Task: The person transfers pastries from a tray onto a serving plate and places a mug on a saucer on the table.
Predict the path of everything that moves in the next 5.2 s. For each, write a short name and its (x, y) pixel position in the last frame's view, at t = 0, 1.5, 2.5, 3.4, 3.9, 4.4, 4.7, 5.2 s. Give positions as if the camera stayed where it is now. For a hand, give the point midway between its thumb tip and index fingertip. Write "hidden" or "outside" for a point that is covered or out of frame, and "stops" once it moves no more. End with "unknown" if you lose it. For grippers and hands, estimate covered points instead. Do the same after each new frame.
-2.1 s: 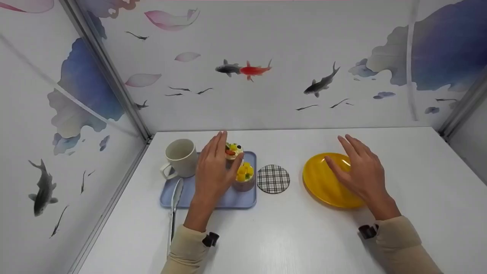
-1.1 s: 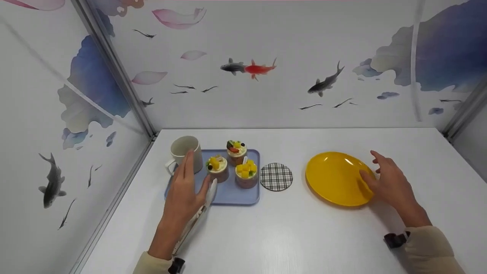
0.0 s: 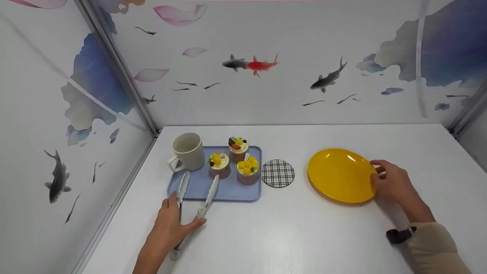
metal serving tongs: (190, 211) (193, 196) (201, 183) (207, 178) (210, 177) (208, 177) stops
left hand: (194, 205) (196, 195) (198, 184) (206, 178) (208, 178) (207, 179) (206, 176) (205, 175)

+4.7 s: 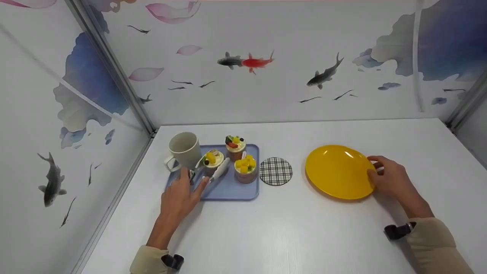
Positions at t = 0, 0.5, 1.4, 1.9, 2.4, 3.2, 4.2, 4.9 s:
metal serving tongs: (200, 177) (200, 175) (206, 169) (208, 165) (220, 161) (246, 157) (271, 155) (288, 156)
cream cupcake with yellow fruit and blueberry: (213, 161) (213, 159) (220, 151) (221, 146) (235, 142) (262, 138) (287, 137) (304, 142)
left hand: (203, 175) (203, 174) (209, 172) (211, 169) (224, 165) (249, 156) (273, 156) (289, 157)

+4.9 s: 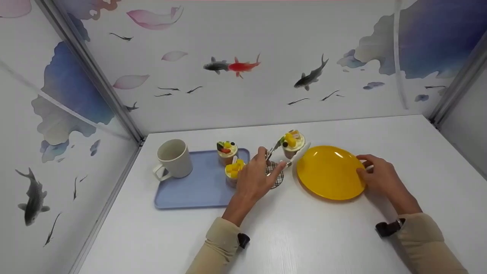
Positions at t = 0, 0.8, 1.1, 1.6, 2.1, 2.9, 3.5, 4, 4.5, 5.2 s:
metal serving tongs: (279, 159) (292, 159) (297, 160) (306, 161) (309, 162) (307, 160) (302, 160) (293, 162) (284, 166) (266, 169)
cream cupcake with yellow fruit and blueberry: (293, 144) (306, 146) (310, 148) (320, 149) (325, 153) (327, 157) stops
left hand: (280, 160) (293, 160) (298, 159) (307, 159) (312, 162) (309, 162) (302, 162) (295, 164) (285, 166) (266, 168)

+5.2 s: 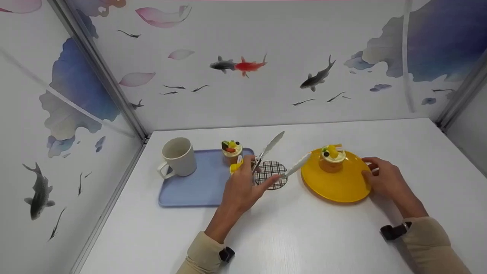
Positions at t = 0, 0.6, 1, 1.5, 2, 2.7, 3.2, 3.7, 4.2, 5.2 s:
metal serving tongs: (271, 169) (258, 171) (248, 171) (233, 175) (226, 177) (223, 183) (226, 185) (226, 183) (226, 182) (238, 175)
cupcake topped with mango cubes: (236, 167) (236, 167) (236, 167) (236, 167) (236, 167) (236, 167) (236, 167) (240, 171) (240, 170) (253, 161)
left hand: (271, 169) (259, 171) (250, 171) (236, 175) (229, 179) (226, 184) (229, 184) (229, 184) (228, 183) (240, 176)

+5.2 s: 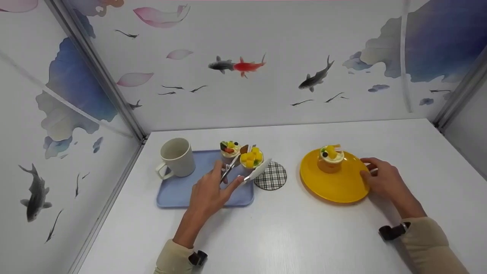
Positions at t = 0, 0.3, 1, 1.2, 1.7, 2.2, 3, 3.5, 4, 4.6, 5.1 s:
metal serving tongs: (237, 176) (247, 176) (259, 176) (263, 175) (273, 172) (279, 172) (290, 169) (296, 169) stops
cream cupcake with yellow fruit and blueberry: (331, 158) (331, 158) (331, 158) (331, 158) (331, 158) (331, 158) (331, 158) (341, 157) (346, 160) stops
cupcake topped with mango cubes: (252, 161) (263, 163) (277, 163) (281, 163) (290, 161) (297, 161) (309, 160) (316, 159) (317, 159) (322, 164) (322, 164)
left hand: (239, 176) (249, 176) (263, 176) (266, 175) (276, 172) (283, 171) (294, 168) (300, 167) (302, 167) (302, 170) (299, 166)

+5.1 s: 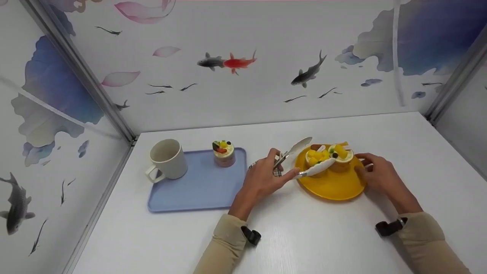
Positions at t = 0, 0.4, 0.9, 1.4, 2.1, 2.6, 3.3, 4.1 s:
metal serving tongs: (291, 167) (288, 165) (284, 161) (274, 162) (249, 161) (235, 161) (219, 158) (213, 162)
left hand: (294, 164) (291, 162) (286, 159) (275, 159) (250, 162) (235, 163) (219, 161) (214, 163)

